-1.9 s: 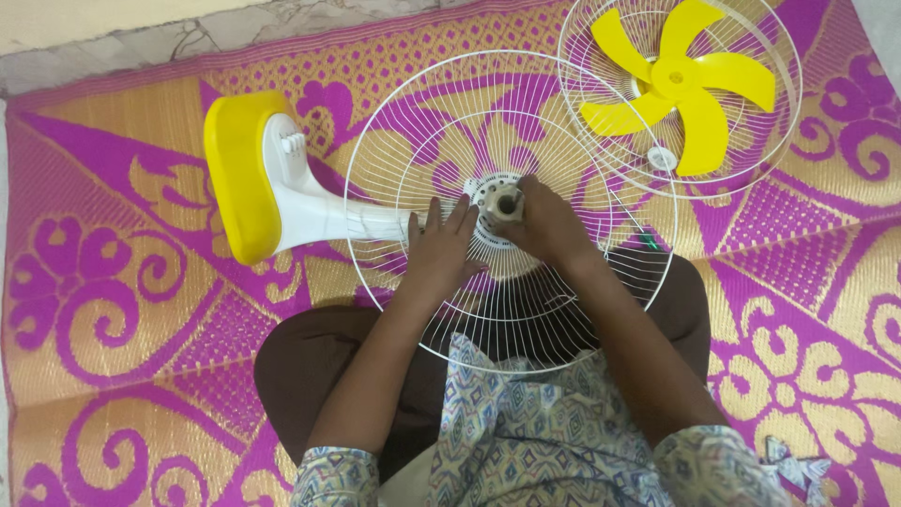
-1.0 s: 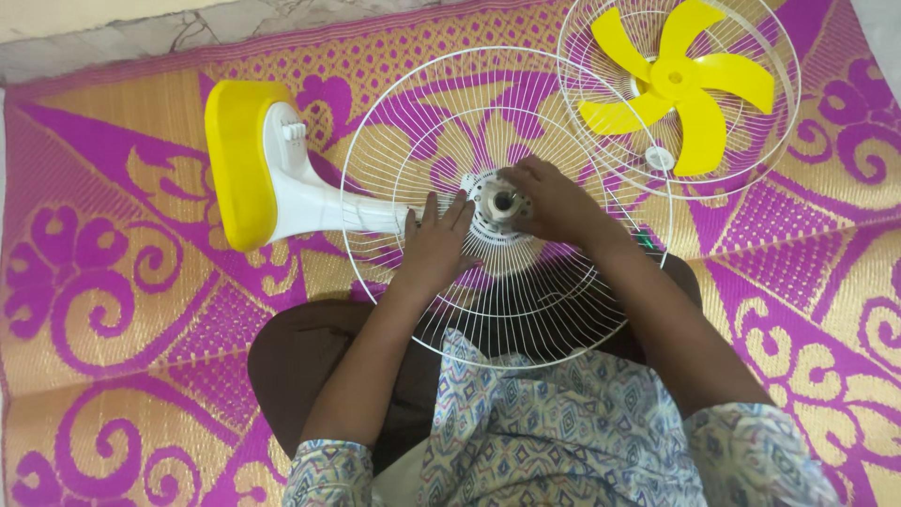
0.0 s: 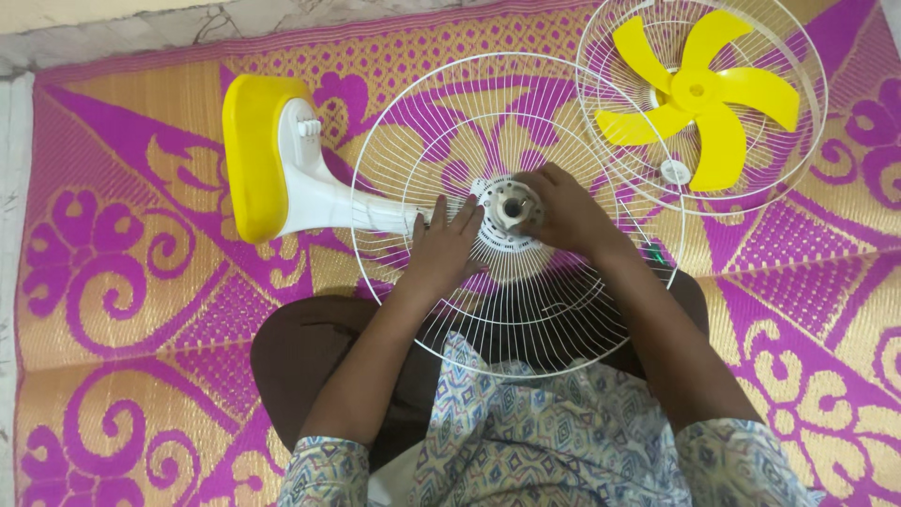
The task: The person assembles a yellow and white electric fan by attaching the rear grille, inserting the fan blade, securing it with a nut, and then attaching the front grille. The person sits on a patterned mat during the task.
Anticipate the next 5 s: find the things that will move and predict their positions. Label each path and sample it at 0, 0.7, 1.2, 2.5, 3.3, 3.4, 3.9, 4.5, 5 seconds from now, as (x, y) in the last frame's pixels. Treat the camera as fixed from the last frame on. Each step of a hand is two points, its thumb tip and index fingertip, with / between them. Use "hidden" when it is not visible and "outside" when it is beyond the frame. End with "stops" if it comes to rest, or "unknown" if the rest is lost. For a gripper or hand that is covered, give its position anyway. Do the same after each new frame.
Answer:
white grille lock nut: (514, 207) (509, 210) (512, 210) (511, 208) (512, 208) (511, 208) (509, 211) (500, 216) (487, 207)
white wire rear grille: (514, 215) (509, 216) (514, 214) (514, 213) (515, 215) (514, 215) (512, 217) (502, 218) (492, 214)
left hand: (485, 272)/(480, 208) (480, 272)/(480, 209) (485, 272)/(482, 207) (487, 270)/(482, 206) (489, 271)/(483, 208) (488, 271)/(484, 208) (486, 273)/(481, 207) (510, 252)/(486, 198) (500, 230)/(484, 195)
right hand: (513, 235)/(514, 183) (490, 226)/(523, 206) (514, 239)/(509, 194) (491, 220)/(515, 193) (526, 234)/(492, 194) (524, 234)/(499, 191) (505, 241)/(518, 201) (500, 241)/(521, 225) (541, 232)/(544, 198)

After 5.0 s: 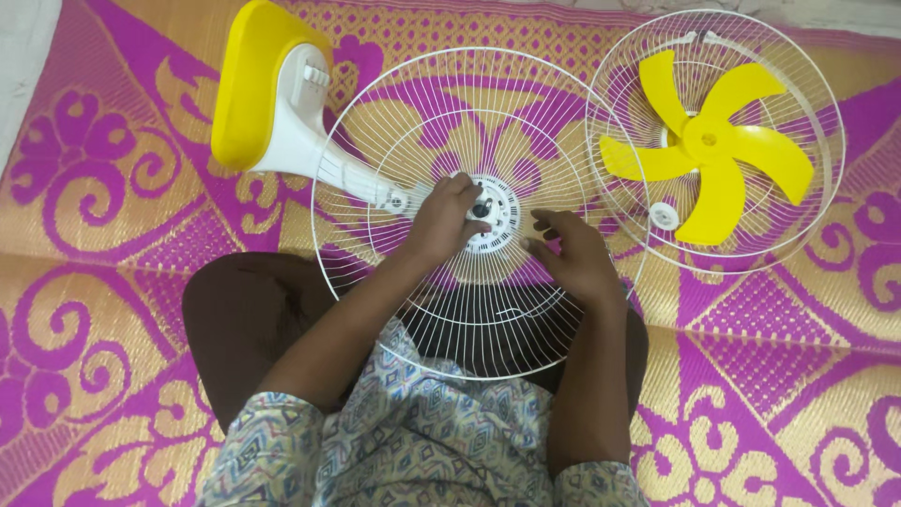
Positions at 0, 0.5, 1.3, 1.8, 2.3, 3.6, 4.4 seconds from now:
white grille lock nut: (480, 208) (482, 213) (483, 210) (489, 213) (489, 209) (493, 217) (506, 226)
white wire rear grille: (481, 215) (483, 216) (484, 214) (485, 215) (486, 214) (493, 223) (505, 232)
left hand: (487, 233)/(480, 195) (492, 250)/(491, 199) (481, 237)/(507, 205) (508, 219)/(498, 200) (507, 233)/(505, 216) (501, 241)/(495, 174) (458, 317)/(474, 239)
right hand: (523, 244)/(536, 213) (523, 243)/(538, 211) (517, 247)/(525, 211) (515, 250)/(530, 211) (516, 251)/(527, 213) (514, 245)/(524, 206) (510, 253)/(491, 211)

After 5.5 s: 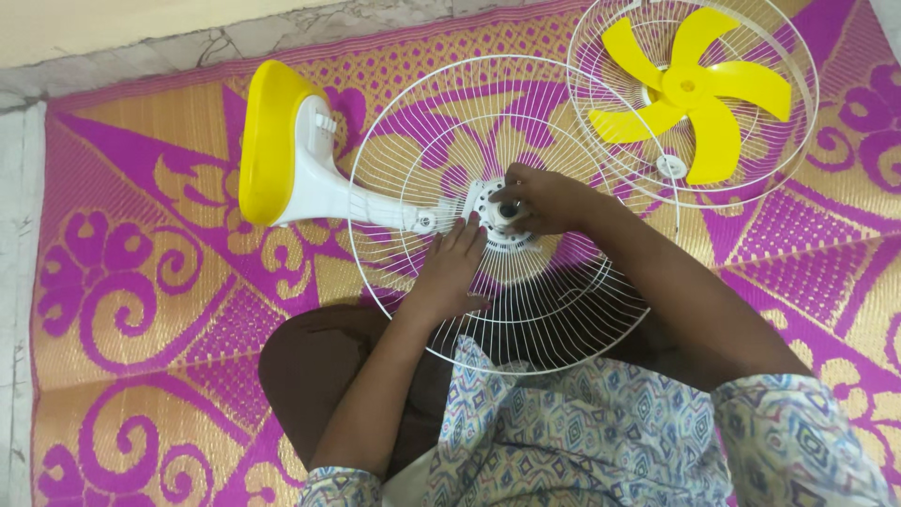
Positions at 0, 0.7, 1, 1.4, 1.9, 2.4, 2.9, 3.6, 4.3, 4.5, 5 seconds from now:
yellow fan blade: (687, 86) (687, 86) (687, 86) (687, 86) (687, 86) (694, 77) (699, 60) (533, 167) (502, 183) stops
white wire rear grille: (510, 215) (505, 214) (507, 214) (506, 214) (493, 213) (514, 205) (542, 193) (506, 201) stops
left hand: (483, 309)/(483, 229) (482, 308)/(480, 229) (484, 304)/(482, 226) (484, 303)/(482, 226) (479, 293)/(473, 227) (517, 223)/(514, 180) (603, 183)/(601, 144) (455, 240)/(450, 211) (425, 232)/(437, 226) stops
right hand: (512, 236)/(492, 199) (483, 216)/(514, 193) (511, 232)/(487, 195) (508, 233)/(505, 188) (496, 237)/(513, 193) (690, 146)/(723, 127) (738, 118)/(737, 115) (653, 193)/(627, 183) (605, 205)/(591, 199) (607, 207)/(592, 201) (608, 217)/(595, 207)

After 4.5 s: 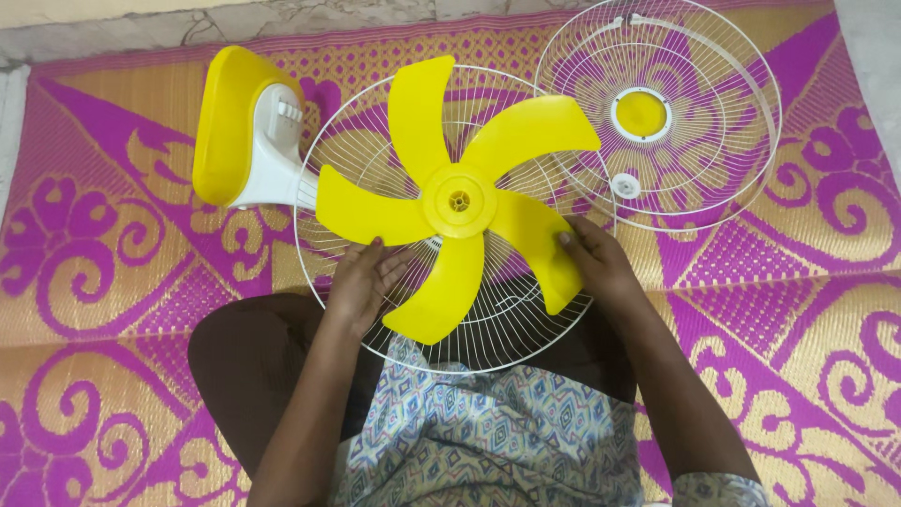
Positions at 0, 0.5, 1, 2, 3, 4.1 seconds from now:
white blade cap nut: (625, 186) (625, 186) (625, 186) (625, 186) (510, 197) (497, 267)
left hand: (378, 239)/(393, 232) (382, 243)/(396, 232) (382, 242)/(392, 235) (469, 232)/(470, 204) (450, 255)/(447, 212) (435, 247)/(434, 219)
right hand: (561, 236)/(549, 227) (563, 245)/(554, 233) (558, 250)/(549, 238) (652, 186)/(658, 171) (503, 207)/(519, 177) (489, 276)/(504, 252)

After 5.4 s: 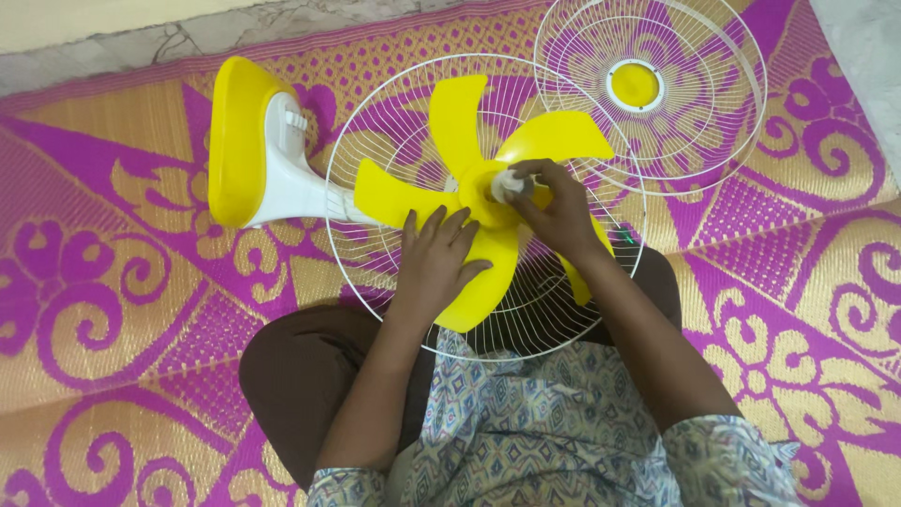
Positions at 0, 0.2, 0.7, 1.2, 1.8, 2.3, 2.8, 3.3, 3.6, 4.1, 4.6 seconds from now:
white blade cap nut: (510, 184) (498, 189) (488, 194) (487, 191) (488, 194) stops
left hand: (489, 264)/(473, 222) (478, 255)/(463, 213) (478, 258)/(465, 210) (479, 259)/(466, 209) (476, 259)/(464, 208) (475, 258)/(465, 209) (474, 258)/(465, 208) (471, 258)/(466, 212) (470, 258)/(467, 211) stops
right hand: (508, 195)/(516, 172) (507, 203)/(500, 171) (499, 204)/(484, 181) (492, 208)/(496, 187) (488, 205)/(490, 173) (489, 207)/(486, 171) (488, 208)/(493, 165) (490, 206)/(498, 168) (488, 202)/(497, 169) (490, 206)/(493, 170) (494, 209)/(499, 169)

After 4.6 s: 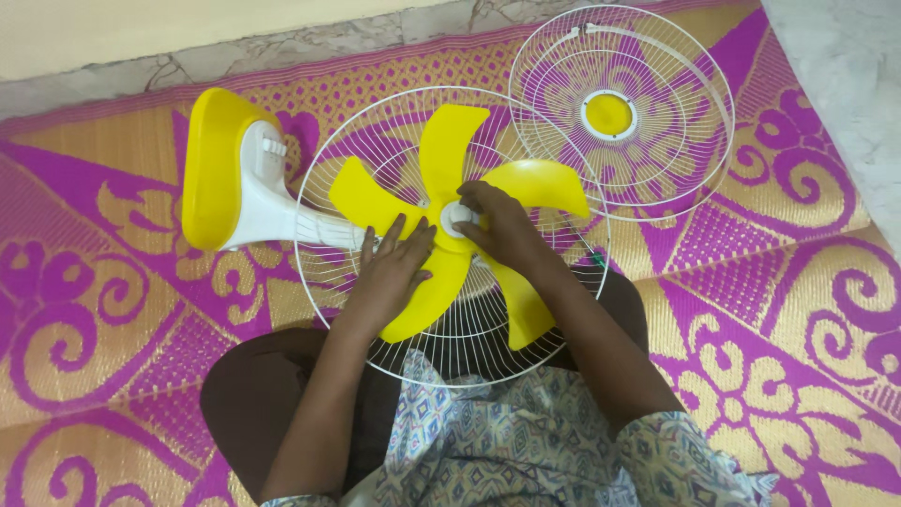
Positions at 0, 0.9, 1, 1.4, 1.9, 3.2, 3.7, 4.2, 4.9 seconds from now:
left hand: (429, 275)/(432, 231) (454, 274)/(416, 219) (454, 275)/(417, 216) (447, 276)/(417, 215) (445, 281)/(418, 214) (443, 287)/(422, 217) (441, 287)/(417, 219) (442, 287)/(419, 218) (410, 263)/(397, 217)
right hand: (458, 228)/(462, 191) (452, 228)/(456, 194) (453, 229)/(455, 196) (448, 233)/(458, 192) (457, 234)/(451, 201) (452, 240)/(458, 204) (445, 238)/(456, 201) (447, 242)/(461, 210) (659, 206)/(668, 206)

